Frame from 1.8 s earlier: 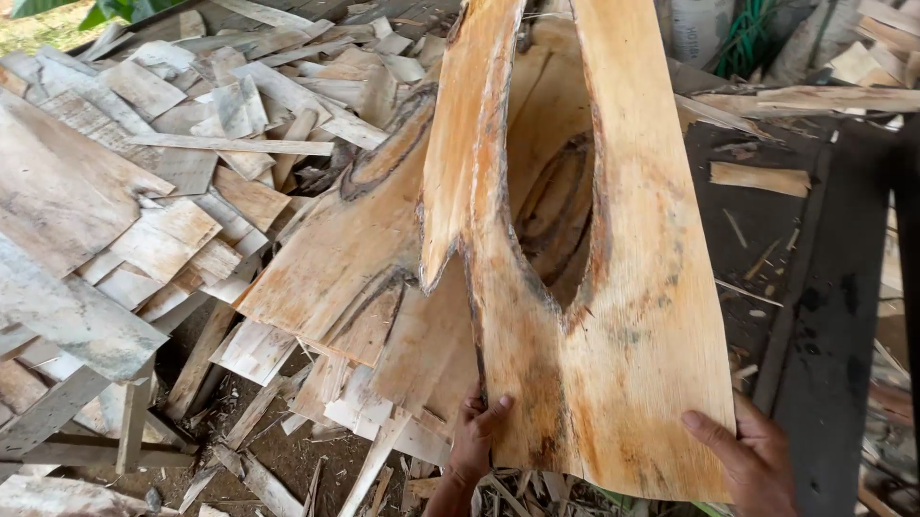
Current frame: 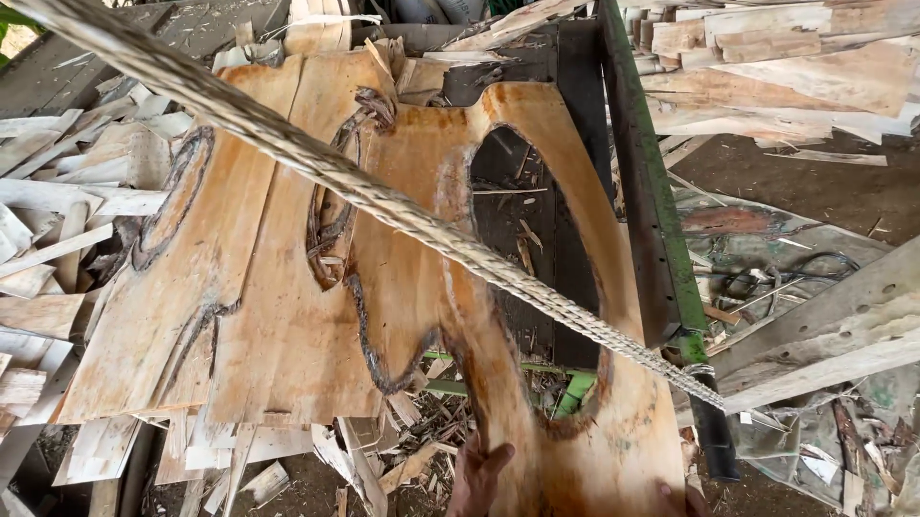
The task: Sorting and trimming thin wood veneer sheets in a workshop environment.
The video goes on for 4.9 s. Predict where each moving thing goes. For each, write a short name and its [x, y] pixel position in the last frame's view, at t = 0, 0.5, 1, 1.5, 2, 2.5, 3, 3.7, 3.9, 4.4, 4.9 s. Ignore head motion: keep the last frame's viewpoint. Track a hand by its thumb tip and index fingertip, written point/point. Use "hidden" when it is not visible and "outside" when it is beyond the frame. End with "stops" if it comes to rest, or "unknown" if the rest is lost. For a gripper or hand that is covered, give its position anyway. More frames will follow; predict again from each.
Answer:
orange wood veneer sheet: [482, 302] [493, 302] [509, 301] [500, 303] [493, 309] [502, 256] [530, 250] [551, 234] [552, 231] [558, 232] [555, 243]
left hand: [507, 442]/[501, 437] [538, 498]/[538, 467] [547, 490]/[544, 491] [454, 400]/[467, 407] [421, 363]/[422, 363] [489, 366]/[488, 357] [508, 368]/[504, 362] [508, 339]/[510, 335] [522, 328]/[520, 320] [538, 336]/[536, 330] [535, 366]/[529, 357]

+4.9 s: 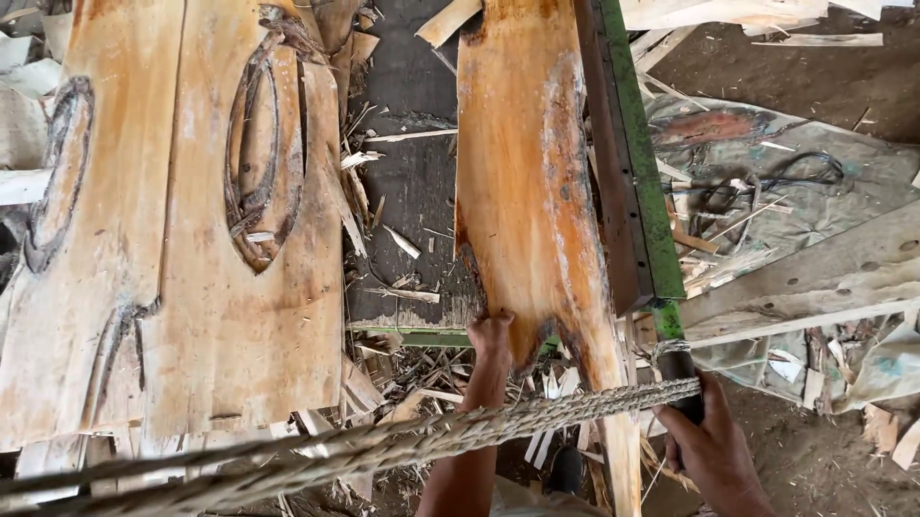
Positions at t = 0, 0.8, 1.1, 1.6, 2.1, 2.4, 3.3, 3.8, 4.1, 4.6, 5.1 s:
orange wood veneer sheet: [525, 180] [531, 160] [519, 147] [518, 145] [523, 153] [543, 138] [528, 169] [526, 173] [521, 169] [532, 167] [516, 145]
green cutter blade lever with black handle: [640, 172] [625, 171] [617, 163] [621, 153] [620, 165] [627, 156] [640, 159] stops
pale veneer offcut with curved notch: hidden hidden hidden hidden hidden hidden hidden hidden hidden [699, 450] [544, 424]
left hand: [508, 318]/[502, 308] [514, 293]/[504, 287] [509, 268]/[501, 261] [503, 276]/[492, 268] [504, 281]/[491, 273] [503, 271]/[498, 265] [494, 294]/[481, 286] [580, 334]/[579, 335] [579, 323]/[579, 322] [553, 316]/[553, 313] [483, 277]/[464, 267]
right hand: [657, 405]/[684, 369] [633, 398]/[659, 371] [634, 390]/[665, 360] [645, 385]/[674, 356] [642, 394]/[670, 373] [632, 421]/[654, 402] [668, 383]/[655, 368] [621, 321]/[605, 299] [601, 300]/[585, 286] [600, 352]/[597, 337] [574, 366]/[581, 365]

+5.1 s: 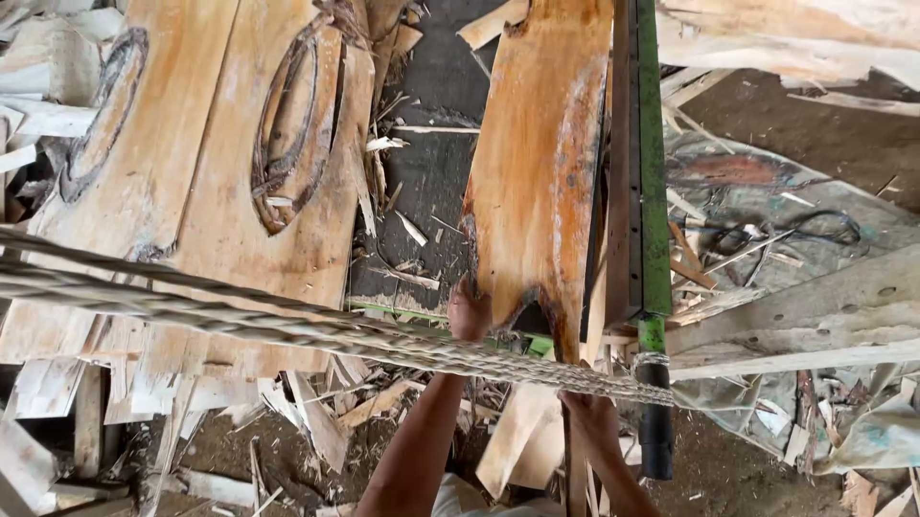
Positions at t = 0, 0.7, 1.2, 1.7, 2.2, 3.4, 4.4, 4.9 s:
orange wood veneer sheet: [539, 165] [506, 166] [415, 187] [453, 238] [443, 239] [362, 257] [385, 218] [391, 215]
green cutter blade lever with black handle: [647, 180] [647, 180] [647, 180] [647, 180] [647, 180] [659, 201] [632, 197] [628, 206]
left hand: [486, 288]/[469, 276] [464, 267]/[463, 260] [384, 294]/[402, 297] [361, 282]/[407, 290] [423, 264]/[422, 262] [451, 307]/[457, 309] [462, 270]/[464, 271] [466, 264]/[465, 265]
right hand: [561, 392]/[568, 392] [531, 404]/[537, 395] [542, 413]/[548, 394] [577, 474]/[588, 452] [583, 477]/[599, 456] [636, 418]/[673, 377] [623, 411]/[651, 380] [625, 412]/[653, 383]

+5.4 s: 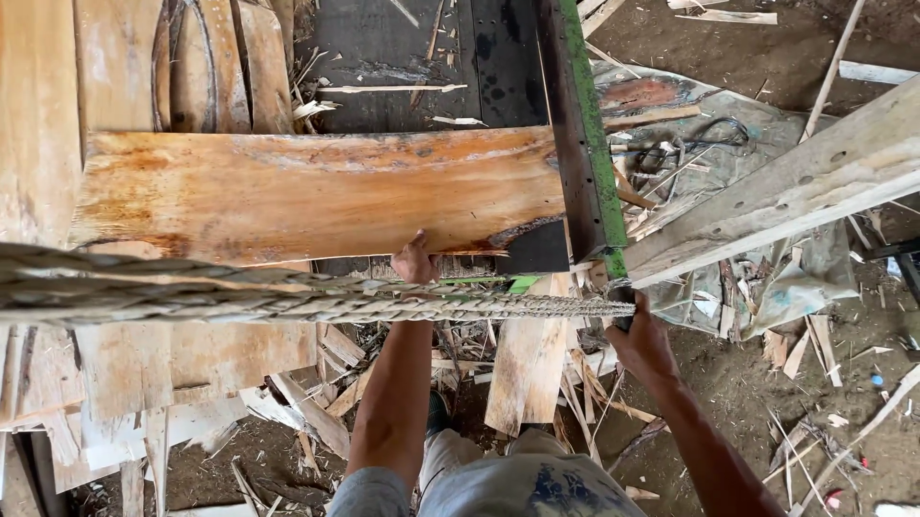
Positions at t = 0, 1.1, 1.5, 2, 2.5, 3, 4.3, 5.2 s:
orange wood veneer sheet: [323, 194] [324, 202] [335, 230] [329, 192] [492, 162] [486, 151] [496, 107] [496, 110]
green cutter blade lever with black handle: [589, 136] [581, 136] [627, 101] [627, 101] [627, 101] [627, 101] [603, 106] [603, 121]
left hand: [422, 230]/[425, 233] [422, 245]/[415, 243] [395, 269]/[392, 267] [418, 253]/[422, 255] [452, 301]/[432, 291] [461, 305]/[461, 298] [457, 232]/[462, 233] [467, 232]/[461, 223]
right hand: [612, 327]/[627, 293] [597, 327]/[614, 295] [581, 354]/[613, 304] [551, 381]/[538, 353] [521, 306]/[513, 305] [651, 327]/[626, 315] [618, 324]/[638, 280] [616, 325]/[636, 286]

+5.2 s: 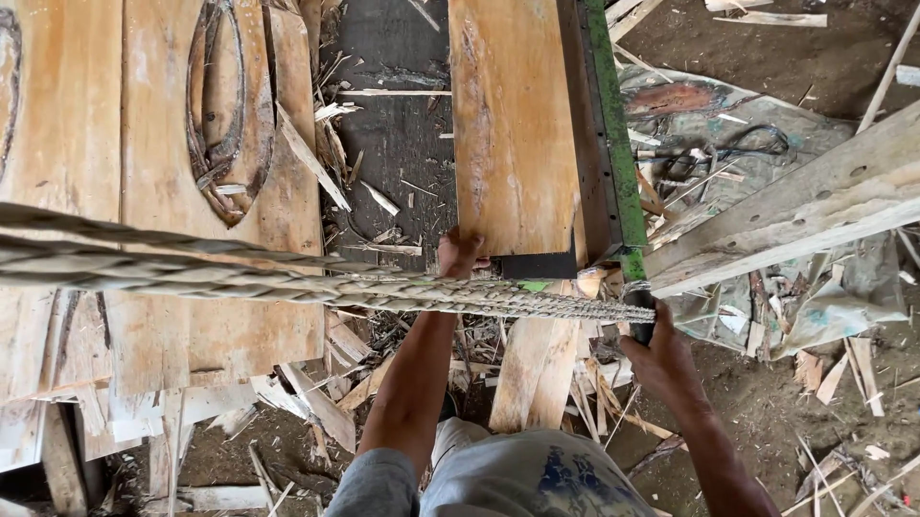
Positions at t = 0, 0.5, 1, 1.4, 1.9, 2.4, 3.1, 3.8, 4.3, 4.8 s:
orange wood veneer sheet: [513, 115] [517, 112] [515, 113] [520, 120] [507, 111] [499, 124] [504, 158] [321, 177] outside hidden
green cutter blade lever with black handle: [611, 129] [614, 127] [612, 126] [630, 108] [588, 125] [603, 106] [613, 122] [615, 135] stops
left hand: [480, 235]/[474, 226] [487, 234]/[480, 225] [483, 235]/[477, 227] [486, 241]/[481, 239] [482, 252]/[478, 249] [462, 262]/[460, 249] [477, 289]/[474, 277] [433, 401]/[429, 394] [10, 487]/outside [353, 448]/[348, 431]
right hand: [623, 337]/[647, 299] [621, 339]/[648, 301] [622, 335]/[647, 300] [642, 324]/[666, 286] [597, 353]/[615, 333] [618, 338]/[641, 318] [624, 332]/[632, 329] [528, 333]/[527, 308] [162, 356]/[150, 289] [394, 434]/[386, 416]

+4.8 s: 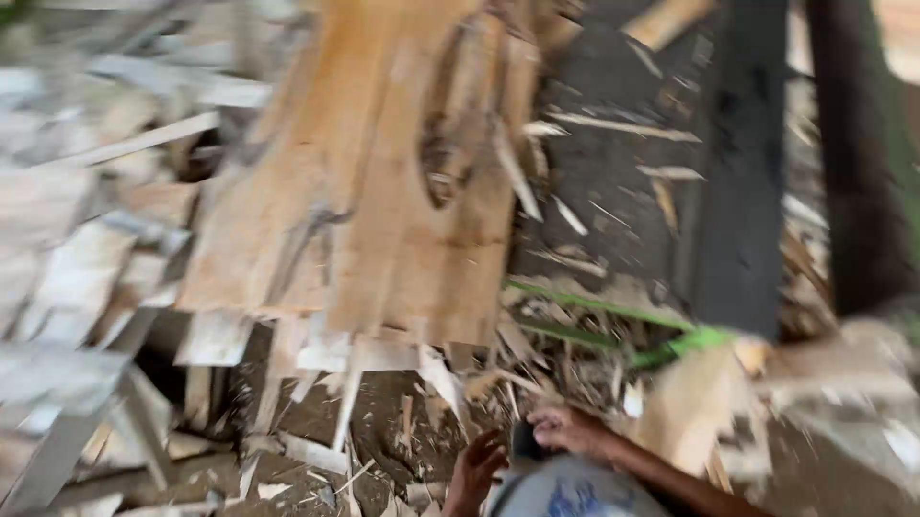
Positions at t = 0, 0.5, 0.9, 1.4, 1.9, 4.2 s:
pale veneer offcut with curved notch: [693, 409] [693, 409] [710, 443] [774, 451] [860, 493] outside
left hand: [495, 440]/[487, 424] [638, 479]/[644, 466] outside/[632, 484] [659, 477]/[630, 449] [711, 449]/[741, 479] [783, 480]/[781, 484]
right hand: [536, 442]/[526, 423] [654, 511]/[657, 499] [653, 438]/[668, 442] [725, 457]/[726, 455] [803, 462]/[786, 458] outside

